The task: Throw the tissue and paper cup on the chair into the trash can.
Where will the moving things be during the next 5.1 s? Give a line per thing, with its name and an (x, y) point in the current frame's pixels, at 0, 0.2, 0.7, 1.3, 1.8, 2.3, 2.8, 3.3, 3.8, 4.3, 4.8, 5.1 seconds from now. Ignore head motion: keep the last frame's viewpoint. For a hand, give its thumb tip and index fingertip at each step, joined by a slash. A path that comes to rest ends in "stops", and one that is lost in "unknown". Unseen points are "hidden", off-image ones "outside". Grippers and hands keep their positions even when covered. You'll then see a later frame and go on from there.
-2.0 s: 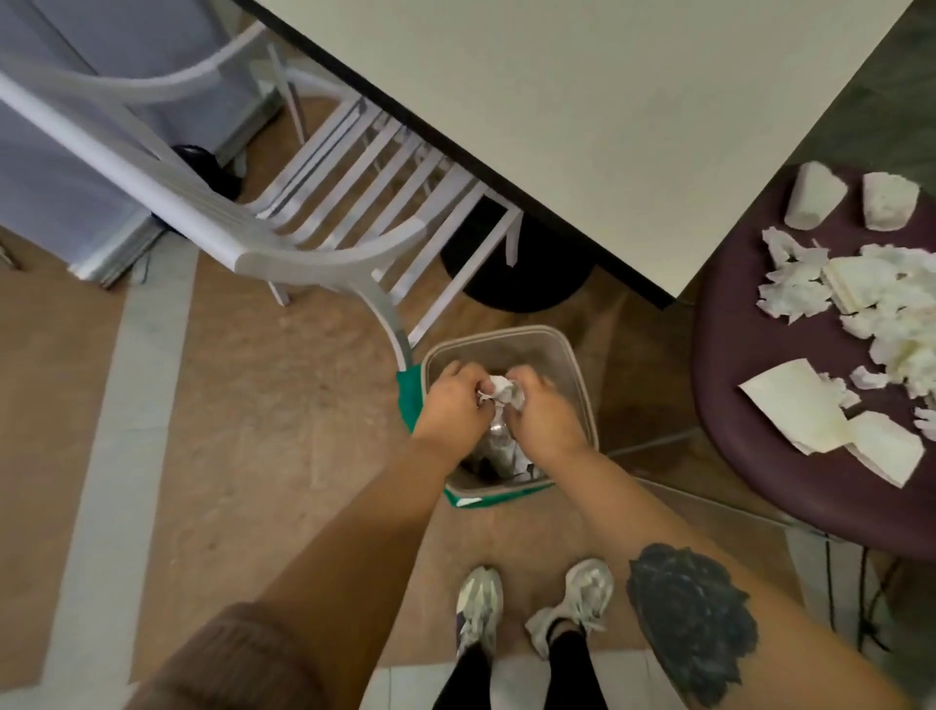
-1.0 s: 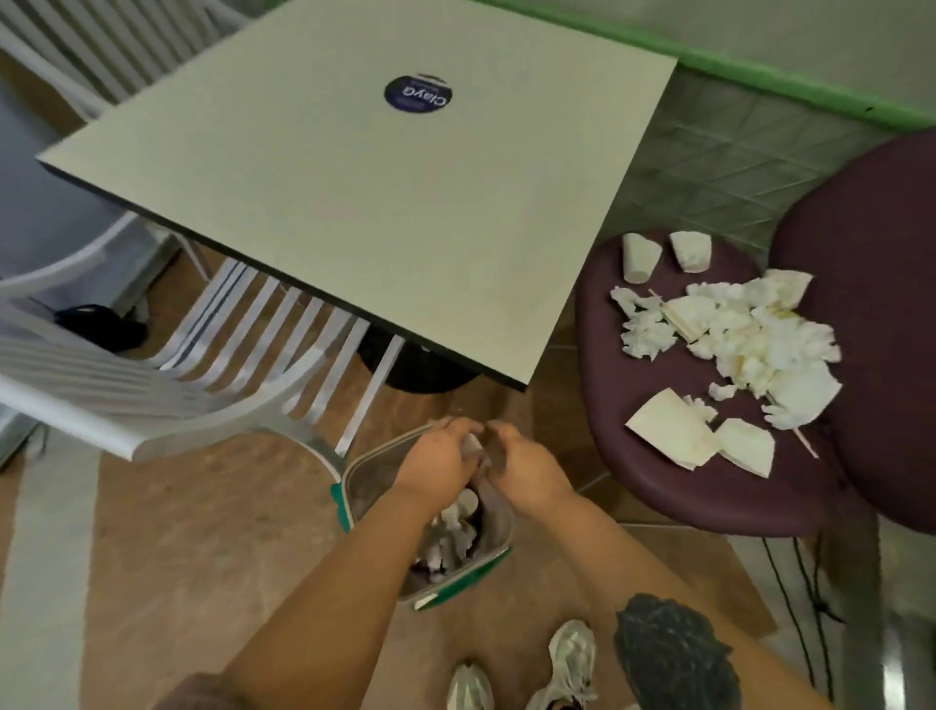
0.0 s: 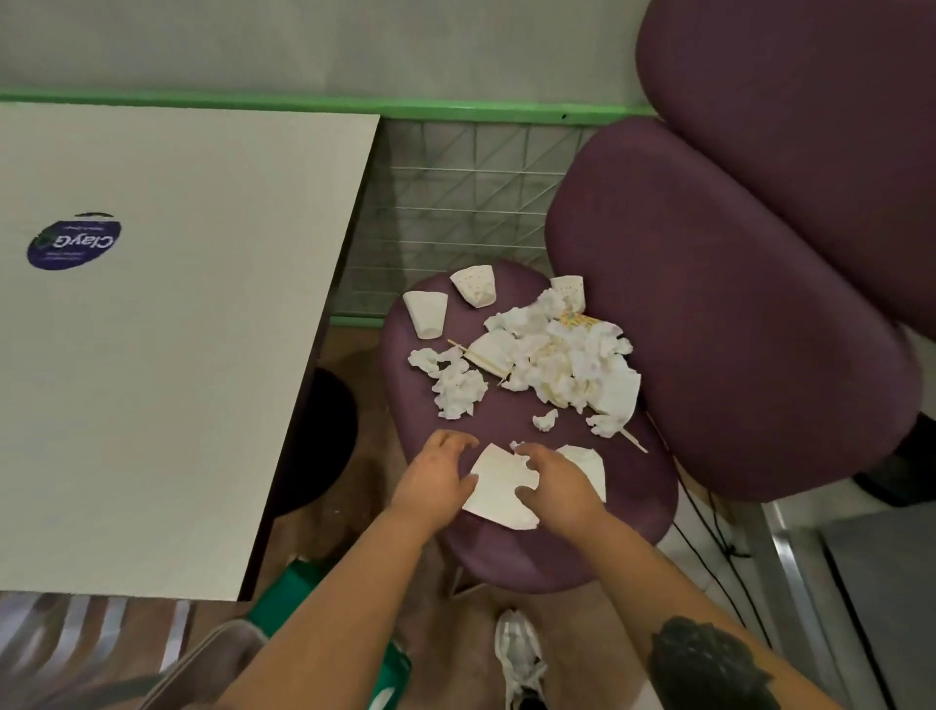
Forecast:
small white tissue scrap: (518, 447) (518, 447) (538, 455) (535, 435) (513, 383) (390, 468) outside hidden hidden hidden hidden hidden
small crumpled white tissue: (544, 420) (544, 420) (547, 420) (545, 421) (537, 379) (413, 456) outside hidden hidden hidden hidden hidden
left hand: (476, 473)/(475, 438) (514, 454)/(512, 420) (542, 450)/(533, 434) (523, 425)/(529, 421) (498, 382)/(506, 368) (384, 461)/(381, 453) outside outside/(207, 698) (226, 701)/(235, 651) (356, 569)/(365, 521) (506, 458)/(514, 423) (539, 458)/(542, 425)
right hand: (519, 490)/(515, 447) (548, 453)/(541, 421) (551, 428)/(534, 409) (551, 417)/(546, 412) (541, 375)/(534, 373) (402, 463)/(404, 463) outside outside/(226, 676) outside/(238, 644) (373, 574)/(376, 511) (539, 464)/(540, 420) (579, 458)/(575, 419)

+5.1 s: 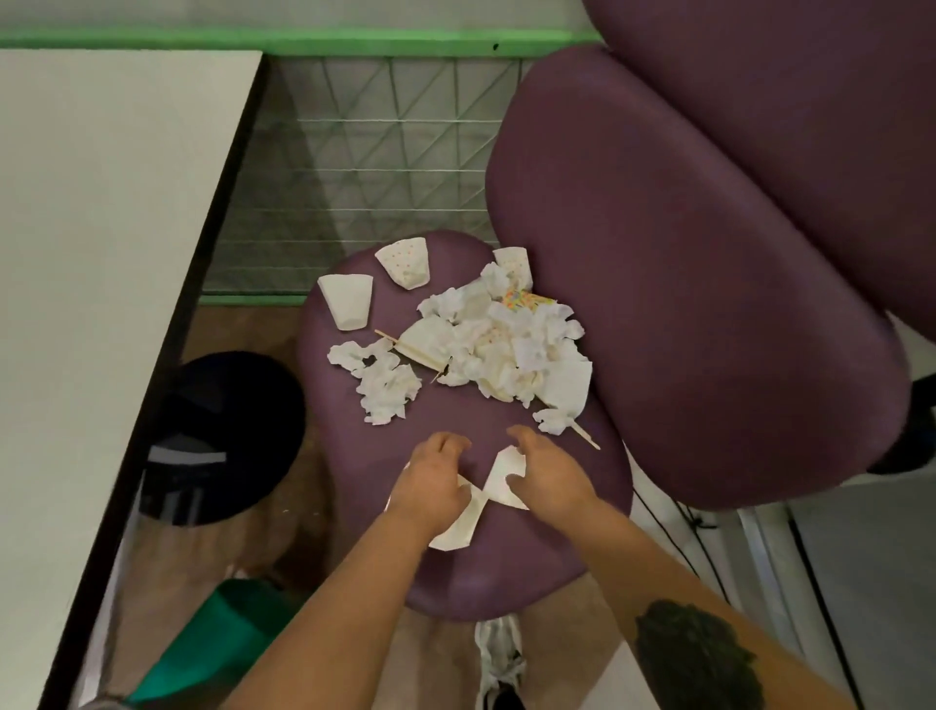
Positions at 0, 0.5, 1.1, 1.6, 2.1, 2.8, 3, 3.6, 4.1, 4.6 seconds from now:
large flattened white paper cup: (453, 515) (433, 501) (433, 500) (377, 496) outside outside outside outside hidden hidden
flattened white paper cup: (509, 477) (509, 475) (507, 466) (463, 436) (263, 611) outside outside hidden hidden hidden
left hand: (464, 480)/(468, 438) (451, 572)/(477, 467) (459, 546)/(475, 456) (419, 548)/(421, 429) outside/(217, 609) outside outside outside outside/(76, 682) (363, 576)/(370, 482)
right hand: (510, 477)/(508, 428) (518, 503)/(511, 436) (510, 499)/(506, 432) (454, 471)/(468, 390) (245, 655)/(271, 533) outside outside outside outside/(89, 665) (419, 601)/(433, 495)

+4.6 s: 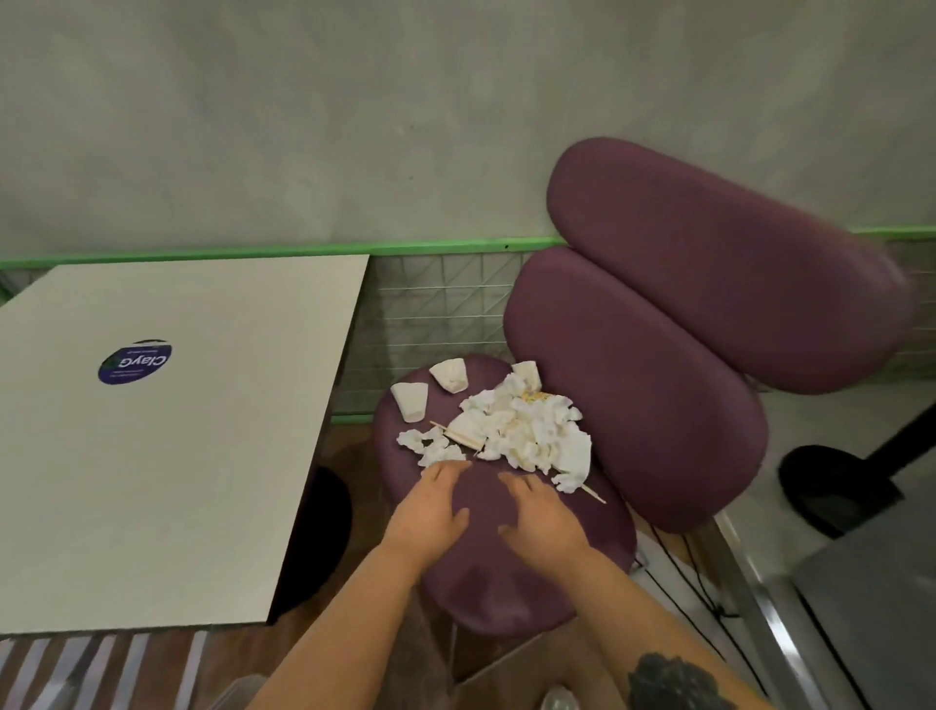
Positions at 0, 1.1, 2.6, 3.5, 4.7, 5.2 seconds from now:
folded white paper napkin: hidden (530, 426) (512, 418) (419, 498) outside hidden
crumpled white tissue: hidden (558, 408) (534, 390) (448, 484) outside hidden
left hand: (467, 505)/(468, 456) (523, 433)/(520, 409) (505, 413)/(498, 398) (411, 505)/(398, 479) outside outside/(221, 695)
right hand: (498, 523)/(501, 467) (560, 439)/(556, 417) (558, 397)/(541, 390) (467, 485)/(446, 478) outside outside/(259, 686)

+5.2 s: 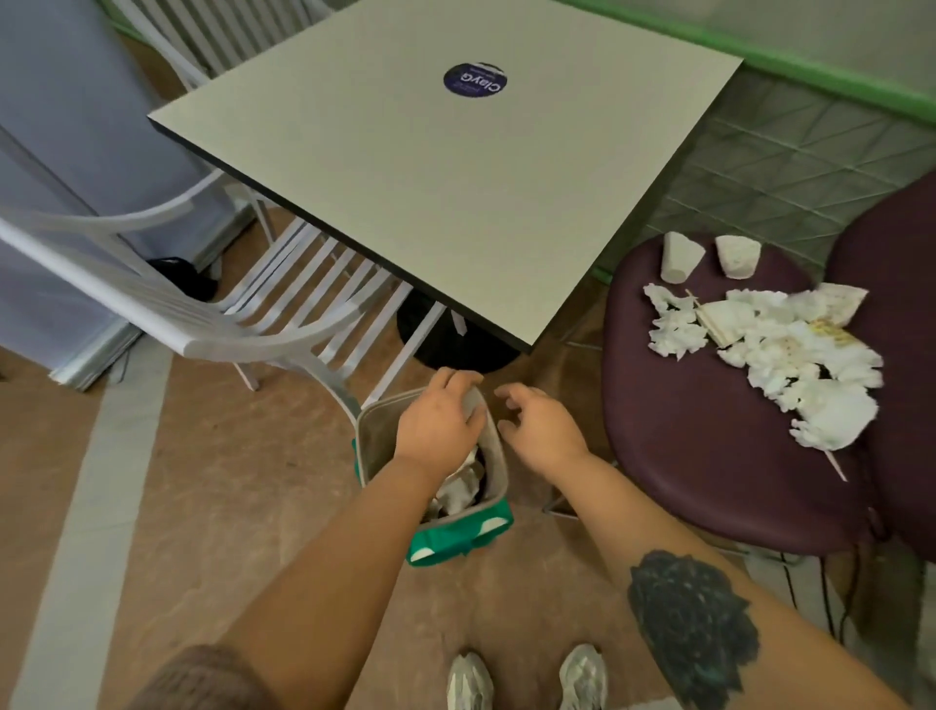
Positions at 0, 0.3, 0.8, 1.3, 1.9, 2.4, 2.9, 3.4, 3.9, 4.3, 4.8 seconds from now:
white tissue piece: (766, 381) (766, 381) (766, 381) (766, 381) (777, 372) (759, 384) (792, 345) (783, 323) (688, 317) (502, 405) hidden
white tissue piece: (793, 397) (793, 397) (793, 397) (793, 397) (786, 381) (759, 396) (808, 367) (805, 334) (698, 330) (531, 401) hidden
left hand: (482, 401)/(477, 372) (555, 355)/(555, 323) (734, 323)/(735, 292) (792, 351)/(796, 322) (760, 375)/(776, 355) (751, 378)/(753, 376) (780, 341)/(789, 330) (768, 314)/(767, 311) (675, 313)/(666, 311) (490, 398)/(492, 389) (384, 467)/(407, 417)
right hand: (498, 419)/(494, 388) (569, 382)/(566, 348) (746, 365)/(738, 340) (821, 389)/(813, 370) (775, 379)/(787, 358) (759, 392)/(766, 383) (819, 363)/(815, 350) (806, 329)/(799, 323) (691, 333)/(685, 328) (522, 409)/(519, 402) (450, 485)/(455, 421)

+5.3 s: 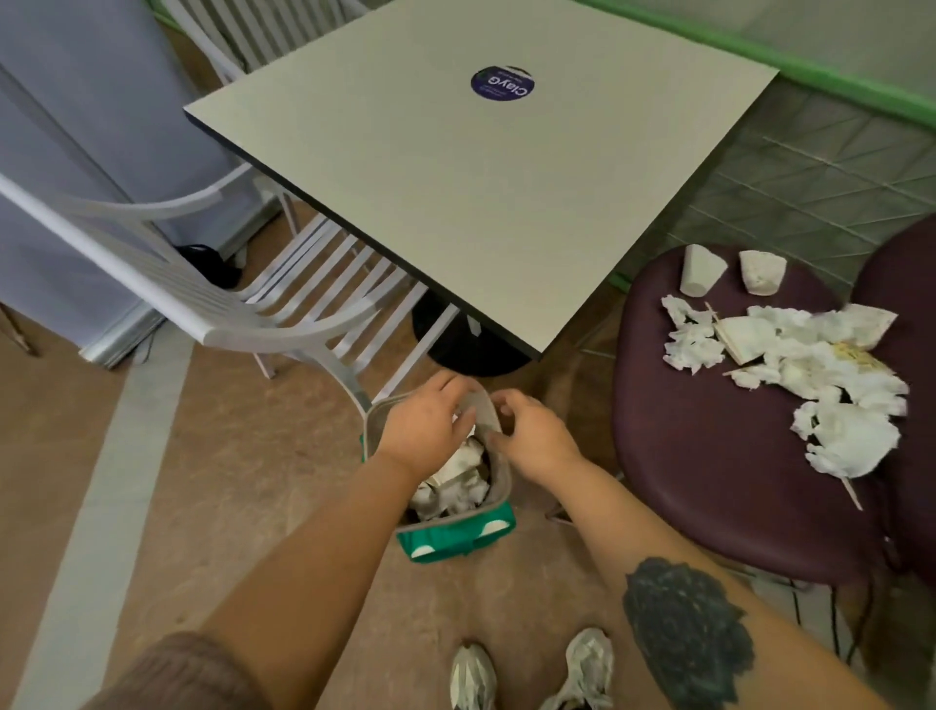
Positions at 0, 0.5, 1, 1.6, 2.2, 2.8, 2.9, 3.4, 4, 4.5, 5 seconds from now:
small crumpled white tissue: (749, 376) (749, 376) (749, 376) (749, 376) (760, 383) (779, 369) (786, 359) (819, 286) (726, 285) (482, 394) hidden
crumpled white tissue: (784, 357) (784, 357) (784, 357) (784, 357) (776, 348) (824, 322) (829, 315) (857, 284) (748, 277) (510, 384) (441, 441)
left hand: (474, 402)/(475, 382) (637, 374)/(645, 343) (789, 360)/(798, 328) (766, 375)/(780, 360) (760, 378)/(762, 363) (765, 370)/(772, 363) (771, 361)/(775, 354) (818, 293)/(817, 275) (731, 294)/(725, 267) (482, 409)/(477, 378) (403, 458)/(406, 419)
right hand: (486, 430)/(493, 391) (627, 391)/(636, 353) (799, 383)/(807, 356) (803, 389)/(802, 376) (781, 355)/(785, 340) (833, 328)/(836, 329) (846, 325)/(850, 325) (880, 294)/(858, 274) (760, 285)/(737, 270) (520, 380)/(499, 365) (464, 455)/(461, 406)

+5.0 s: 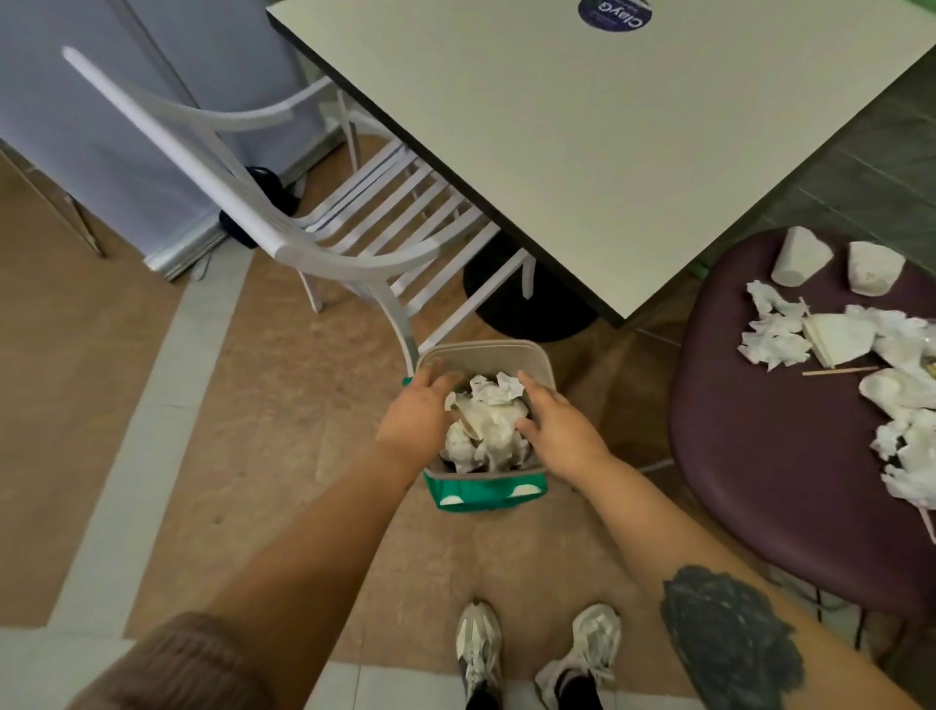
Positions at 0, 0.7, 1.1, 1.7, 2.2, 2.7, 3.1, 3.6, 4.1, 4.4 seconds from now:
flattened paper cup with wooden stirrer: (839, 338) (839, 338) (839, 338) (839, 338) (839, 338) (829, 339) (848, 333) (903, 302) (851, 311) (751, 327)
left hand: (453, 409)/(460, 370) (580, 333)/(580, 303) (764, 325)/(773, 292) (895, 340)/(887, 316) (845, 328)/(848, 302) (799, 330)/(813, 307) (826, 325)/(839, 299) (888, 290)/(897, 272) (839, 307)/(832, 292) (733, 332)/(725, 318)
right hand: (517, 415)/(519, 365) (598, 370)/(612, 317) (772, 367)/(797, 317) outside (861, 364)/(872, 364) (814, 346)/(827, 353) (838, 342)/(849, 347) (897, 330)/(896, 324) (857, 344)/(856, 337) (764, 360)/(772, 349)

